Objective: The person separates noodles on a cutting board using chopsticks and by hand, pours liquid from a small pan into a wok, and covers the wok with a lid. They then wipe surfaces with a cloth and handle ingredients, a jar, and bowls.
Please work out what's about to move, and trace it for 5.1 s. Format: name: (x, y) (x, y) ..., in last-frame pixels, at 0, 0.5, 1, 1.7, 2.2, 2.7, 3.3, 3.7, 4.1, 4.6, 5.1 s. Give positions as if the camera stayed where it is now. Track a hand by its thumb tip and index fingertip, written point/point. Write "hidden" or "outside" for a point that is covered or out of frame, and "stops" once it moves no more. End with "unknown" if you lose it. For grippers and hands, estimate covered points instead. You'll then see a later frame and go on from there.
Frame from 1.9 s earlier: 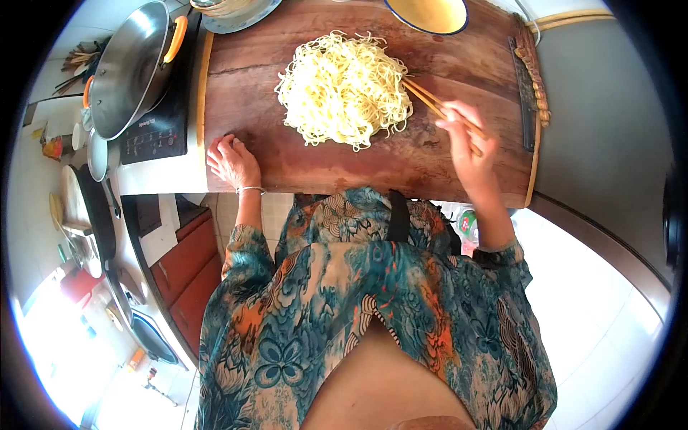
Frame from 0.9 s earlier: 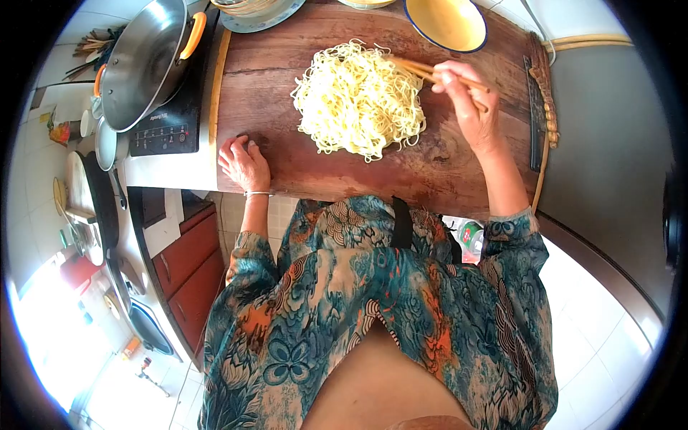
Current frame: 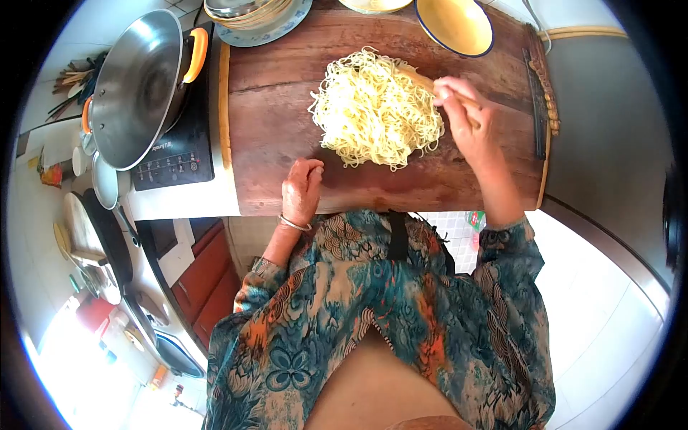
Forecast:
pair of wooden chopsticks: (439, 91) (435, 82) (455, 113) (456, 145) (436, 152) (444, 154) (382, 167) (368, 180) (350, 148) (389, 119) (411, 128)
pile of yellow noodles: (376, 109) (388, 112) (391, 117) (386, 115) (369, 114) (360, 117) (360, 111) stops
left hand: (318, 168)/(319, 164) (328, 160)/(329, 158) (328, 158)/(328, 159) (331, 152)/(332, 152) (326, 154)/(327, 155) (318, 161)/(319, 161) (373, 161)/(380, 145) (361, 175)/(365, 157) (347, 147)/(347, 126) (383, 121)/(387, 104) (407, 130)/(414, 114)
right hand: (445, 92)/(439, 89) (447, 80)/(439, 74) (472, 117)/(467, 108) (463, 153)/(461, 142) (461, 153)/(451, 144) (463, 147)/(452, 139) (383, 172)/(380, 159) (369, 189)/(364, 177) (352, 156)/(347, 144) (387, 125)/(388, 114) (410, 138)/(410, 125)

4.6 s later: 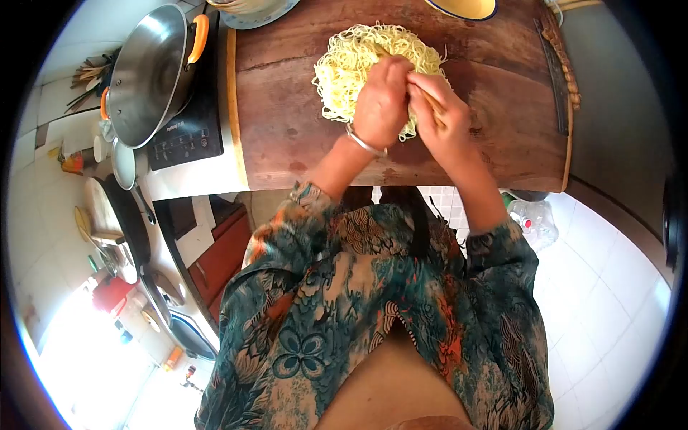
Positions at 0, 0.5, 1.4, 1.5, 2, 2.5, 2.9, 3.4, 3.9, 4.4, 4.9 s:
pair of wooden chopsticks: (413, 85) (438, 95) (442, 112) (453, 116) (454, 139) (441, 158) (421, 171) (421, 182) (433, 176) (439, 192) (445, 106)
pile of yellow noodles: (378, 77) (378, 75) (377, 78) (376, 78) (380, 79) (382, 79) (378, 79) (372, 83) (369, 86) stops
left hand: (407, 88)/(411, 69) (434, 98)/(441, 81) (435, 116)/(444, 95) (447, 117)/(457, 95) (443, 136)/(455, 115) (435, 154)/(447, 136) (417, 163)/(428, 146) (414, 176)/(424, 159) (422, 175)/(435, 155) (429, 195)/(439, 175) (428, 122)/(435, 104)
right hand: (411, 91)/(412, 79) (437, 106)/(437, 92) (443, 122)/(445, 108) (452, 124)/(456, 109) (453, 149)/(456, 134) (441, 169)/(444, 154) (418, 181)/(422, 166) (420, 191)/(421, 178) (437, 184)/(437, 172) (453, 193)/(447, 185) (451, 102)/(442, 97)

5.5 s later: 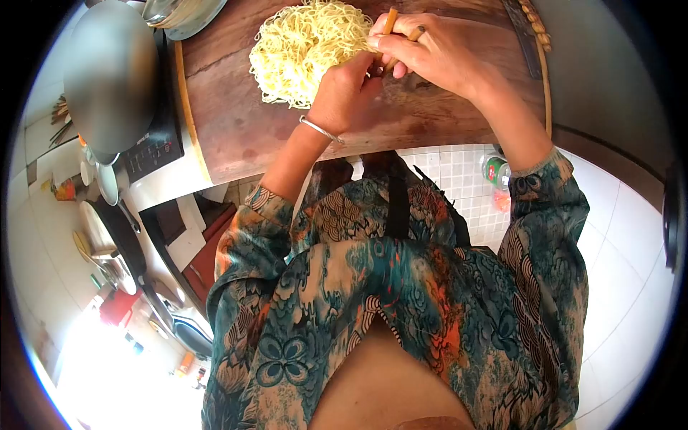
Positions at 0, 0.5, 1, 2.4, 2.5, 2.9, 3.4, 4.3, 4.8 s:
pair of wooden chopsticks: (389, 56) (354, 59) (353, 62) (312, 68) (298, 81) (291, 86) (310, 68) (204, 51) (239, 62)
pile of yellow noodles: (313, 52) (298, 50) (303, 49) (315, 55) (321, 50) (327, 39) (472, 6) stops
small steel saucepan with black handle: (107, 182) (107, 182) (107, 182) (107, 182) (107, 182) (107, 182) (107, 182) (107, 182) (123, 125)
left hand: (376, 78)/(376, 66) (335, 92)/(335, 76) (344, 89)/(341, 77) (271, 101)/(267, 86) (256, 114)/(250, 101) (285, 92)/(276, 76) (276, 118)/(270, 100) (141, 184)/(136, 184) (161, 142)/(164, 145)
right hand: (374, 38)/(374, 40) (337, 48)/(340, 57) (329, 54)/(343, 64) (300, 57)/(298, 60) (291, 77)/(290, 79) (281, 86)/(276, 83) (305, 58)/(302, 61) (196, 17)/(197, 24) (243, 26)/(243, 35)

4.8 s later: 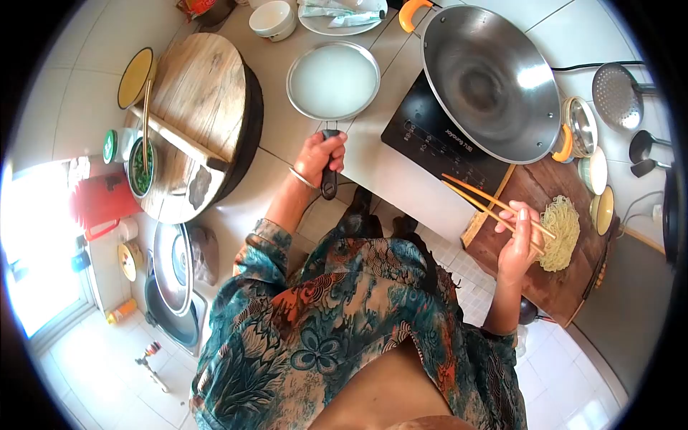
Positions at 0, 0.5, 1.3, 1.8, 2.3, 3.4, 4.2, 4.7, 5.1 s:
pair of wooden chopsticks: (498, 213) (484, 213) (507, 230) (524, 250) (523, 249) (523, 244) (548, 240) (542, 236) (541, 237)
small steel saucepan with black handle: (333, 81) (328, 92) (395, 54) (510, 63) (499, 60) (498, 55) (502, 54) (502, 50) (504, 47)
left hand: (344, 137)/(341, 141) (339, 154)/(333, 156) (355, 162)/(345, 163) (462, 125)/(456, 128) (454, 112)/(448, 112) (455, 109)/(448, 107) (459, 109)/(452, 107) (460, 106)/(451, 104) (462, 103)/(453, 102)
right hand: (525, 211)/(513, 203) (509, 213)/(501, 204) (524, 231)/(517, 222) (539, 256)/(534, 248) (538, 256)/(533, 246) (536, 249)/(533, 240) (557, 243)/(555, 233) (548, 237)/(545, 228) (548, 238)/(545, 229)

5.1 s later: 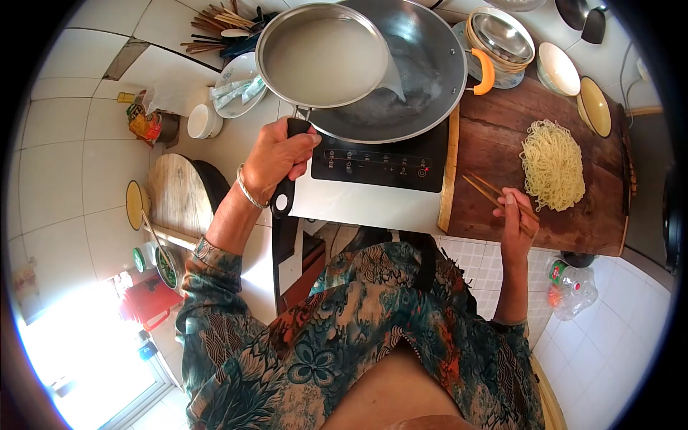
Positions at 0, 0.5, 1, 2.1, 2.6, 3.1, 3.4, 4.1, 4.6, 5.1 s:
small steel saucepan with black handle: (323, 56) (319, 55) (308, 50) (298, 43) (292, 45) (292, 45) (293, 42) (294, 37) stops
left hand: (317, 134)/(313, 137) (315, 134)/(309, 136) (306, 131)/(301, 131) (296, 127)/(291, 128) (291, 132)/(285, 133) (289, 133)/(284, 132) (289, 130)/(282, 131) (289, 124)/(281, 126) stops
right hand: (510, 197)/(504, 188) (507, 201)/(502, 191) (506, 200)/(502, 191) (503, 203)/(499, 193) (498, 206)/(495, 195) stops

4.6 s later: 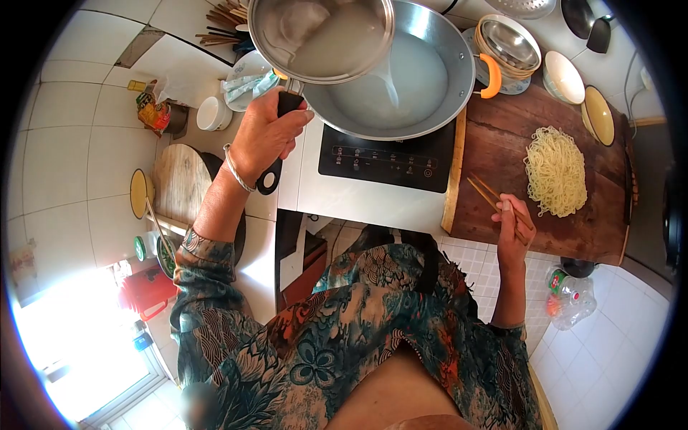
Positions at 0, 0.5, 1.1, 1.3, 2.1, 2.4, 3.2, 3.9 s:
pair of wooden chopsticks: (501, 205) (501, 205) (500, 206) (501, 205) (502, 203) (508, 201) (380, 112) (414, 120)
small steel saucepan with black handle: (321, 29) (323, 29) (328, 29) (332, 29) (340, 32) (339, 39) (356, 75) (328, 79)
left hand: (310, 111)/(300, 113) (312, 114)/(303, 112) (314, 114)/(303, 113) (316, 114)/(305, 113) (316, 114)/(305, 108) (320, 121)/(310, 117) (357, 179)/(350, 173) (334, 177)/(328, 172)
right hand: (505, 207)/(502, 196) (505, 208)/(502, 196) (505, 208)/(502, 197) (506, 207)/(502, 197) (507, 205)/(503, 194) (519, 203)/(515, 192) (392, 107)/(381, 96) (437, 110)/(425, 96)

